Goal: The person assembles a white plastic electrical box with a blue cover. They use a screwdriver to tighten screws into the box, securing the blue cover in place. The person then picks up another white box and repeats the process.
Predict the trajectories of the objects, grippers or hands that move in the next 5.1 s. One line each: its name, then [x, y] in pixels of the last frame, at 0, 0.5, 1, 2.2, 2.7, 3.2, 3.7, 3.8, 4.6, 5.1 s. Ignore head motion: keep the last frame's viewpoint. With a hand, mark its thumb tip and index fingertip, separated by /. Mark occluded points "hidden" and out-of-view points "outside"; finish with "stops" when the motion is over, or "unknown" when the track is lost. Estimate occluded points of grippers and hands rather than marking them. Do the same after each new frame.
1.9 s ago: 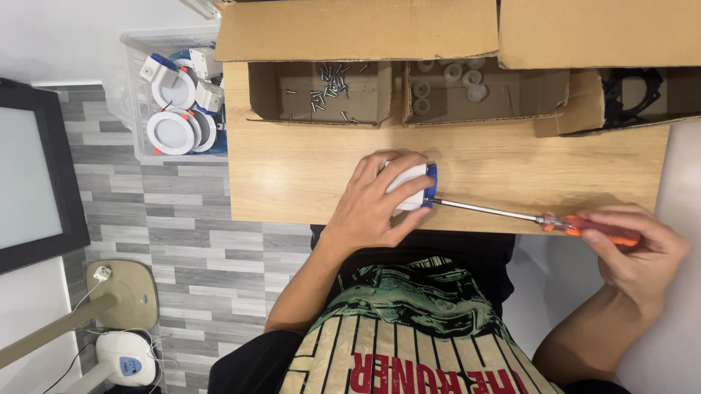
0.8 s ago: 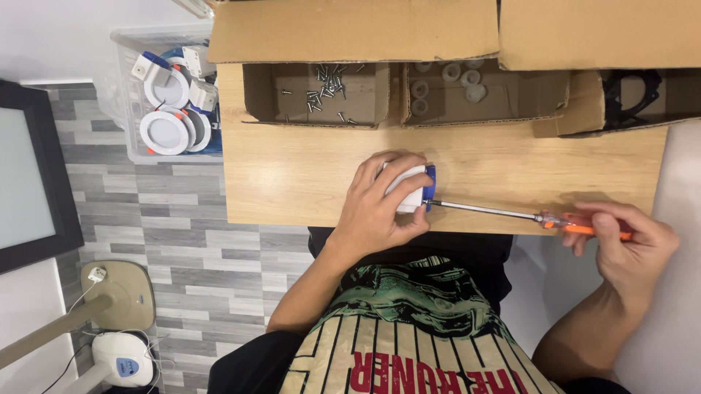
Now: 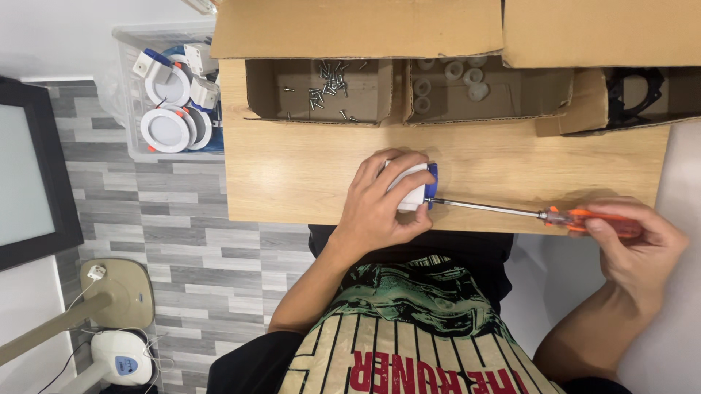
orange-handled screwdriver: [542, 216] [544, 214] [551, 216] [565, 234] [575, 221] [547, 210] [541, 211] [536, 216] [531, 219] [530, 219]
left hand: [425, 206]/[432, 186] [426, 207]/[431, 187] [445, 222]/[449, 205] [442, 224]/[424, 163] [433, 203]/[423, 177] [432, 206]/[426, 192] [430, 204]/[434, 191] [428, 203]/[435, 191] stops
right hand: [588, 214]/[596, 202] [577, 233]/[596, 231] [585, 234]/[606, 236] [648, 228]/[634, 222] [661, 233]/[658, 221] [624, 227]/[627, 215] [609, 220]/[601, 211] [601, 222]/[584, 217] [581, 221]/[576, 206] [596, 220]/[569, 210]

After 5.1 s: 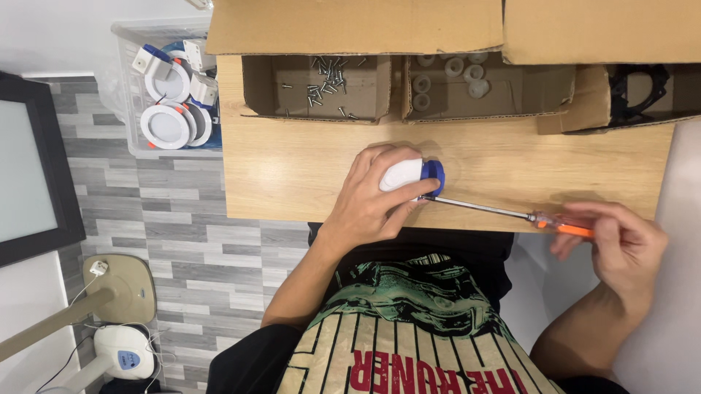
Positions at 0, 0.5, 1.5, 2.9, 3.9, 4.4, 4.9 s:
orange-handled screwdriver: [531, 218] [532, 216] [537, 217] [536, 217] [554, 224] [563, 222] [566, 210]
small silver screw: [419, 197] [420, 196] [420, 196] [421, 196] [437, 205] hidden hidden
left hand: [424, 199]/[438, 189] [424, 200]/[439, 188] [424, 200]/[440, 187] [425, 202]/[441, 187] [437, 214]/[437, 206] [377, 147]/[355, 157] [439, 215]/[420, 169]
right hand: [598, 219]/[570, 209] [581, 239]/[578, 205] [571, 234]/[591, 222] [593, 218]/[579, 213] [604, 241]/[615, 236] [615, 244]/[629, 237] [630, 238]/[637, 218]

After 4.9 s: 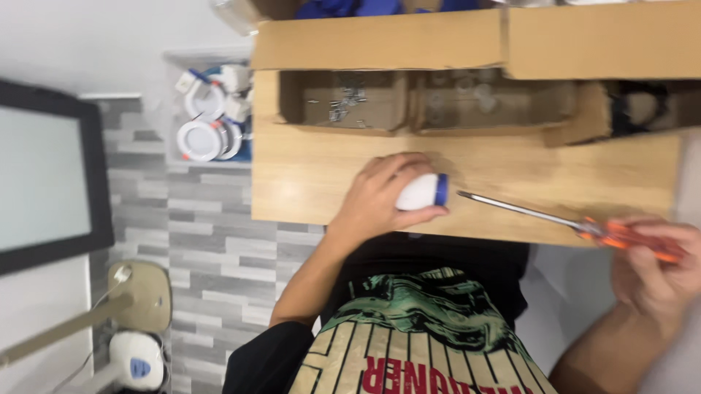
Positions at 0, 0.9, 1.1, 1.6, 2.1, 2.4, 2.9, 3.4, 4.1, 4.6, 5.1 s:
orange-handled screwdriver: [577, 227] [558, 233] [552, 233] [540, 234] [536, 237] [540, 231] stops
left hand: [450, 221]/[432, 177] [436, 216]/[438, 204] stops
right hand: [642, 255]/[649, 236] [621, 247]/[629, 237] [611, 244]/[613, 231] [582, 246]/[583, 227] [594, 229]/[572, 223] [582, 240]/[589, 221] [608, 218]/[587, 230] [601, 235]/[591, 220] [613, 228]/[584, 226] [585, 246]/[586, 226] [578, 244]/[592, 232]

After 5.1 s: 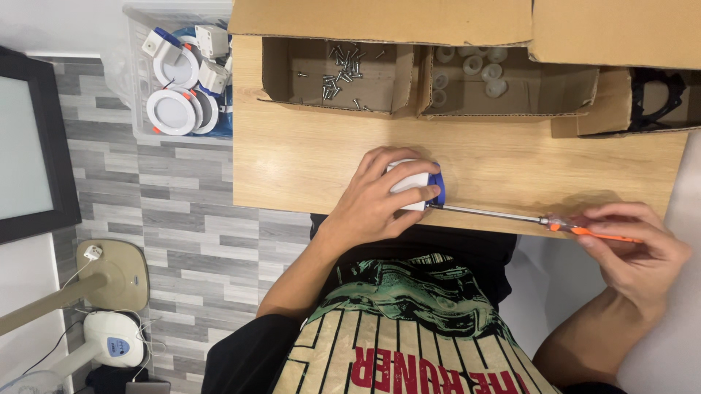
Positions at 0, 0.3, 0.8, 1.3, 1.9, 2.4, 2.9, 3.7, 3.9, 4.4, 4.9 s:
orange-handled screwdriver: [542, 220] [541, 224] [541, 224] [539, 223] [540, 221] [558, 231] [575, 200] [557, 192] [554, 191] [606, 219] [606, 219]
white plastic electrical box: [407, 185] [407, 184] [408, 184] [407, 184] [406, 183] [409, 186] [417, 195] [431, 191] [431, 187] [430, 177] [430, 177]
blue socket cover with black insert: [436, 186] [436, 186] [436, 187] [437, 185] [436, 186] [436, 187] [446, 196] [434, 186] [434, 181] [455, 225] [513, 234]
left hand: [430, 210]/[437, 196] [430, 214]/[437, 199] [427, 214]/[436, 198] [426, 213]/[435, 200] [426, 211]/[435, 201] [441, 212]/[439, 203] [369, 116]/[344, 128] [454, 218]/[458, 170] [452, 216]/[459, 172] [468, 272]/[474, 225] [512, 280]/[529, 231]
right hand: [575, 236]/[590, 224] [597, 227]/[583, 217] [601, 223]/[583, 217] [592, 244]/[578, 214] [605, 226]/[589, 209] [618, 239]/[610, 227] [627, 214]/[627, 212] [572, 212]/[588, 208] [570, 211]/[583, 209] [487, 213]/[502, 199] [517, 195]/[519, 202]

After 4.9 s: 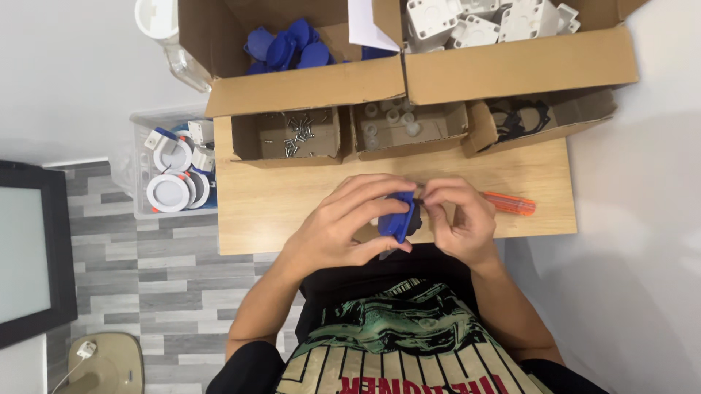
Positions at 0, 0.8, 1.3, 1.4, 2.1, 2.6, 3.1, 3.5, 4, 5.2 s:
orange-handled screwdriver: [482, 199] [452, 185] [457, 186] [469, 189] [421, 91] [410, 86] [390, 64] [383, 90] [403, 83] [390, 84]
blue socket cover with black insert: [400, 217] [272, 163] [133, 39] [116, 18] [182, 34] [202, 31] [210, 33] [198, 33] [187, 32] [217, 34]
left hand: [412, 253]/[414, 214] [268, 272]/[229, 166] [92, 114]/[191, 48] [78, 90]/[186, 21] [145, 17]/[239, 27] outside/[273, 27] outside/[282, 34] outside/[264, 43] outside/[264, 29] outside/[287, 31]
right hand: [423, 199]/[425, 204] [451, 195]/[453, 186] [438, 195]/[445, 193] [455, 199]/[453, 190] [447, 98]/[408, 107] [437, 72]/[372, 89] [427, 63]/[354, 76] [379, 99]/[351, 74] [416, 75]/[368, 79] [417, 74]/[358, 84]

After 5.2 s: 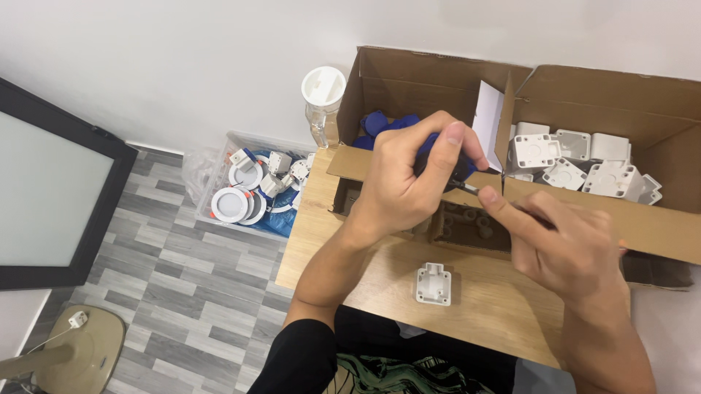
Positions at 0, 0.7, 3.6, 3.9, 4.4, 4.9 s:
orange-handled screwdriver: [528, 216] [528, 223] [575, 390] [652, 353] [609, 242] [596, 241]
blue socket cover with black insert: [444, 160] [430, 156] [418, 148] [462, 162] [526, 200] [530, 193]
left hand: [461, 133]/[482, 167] [437, 128]/[464, 154] [450, 225]/[412, 97] [491, 231]/[460, 111] [536, 227]/[566, 173] [504, 236]/[569, 141]
right hand: [535, 206]/[487, 199] [541, 214]/[484, 204] outside outside [518, 241]/[579, 176] [516, 237]/[577, 179]

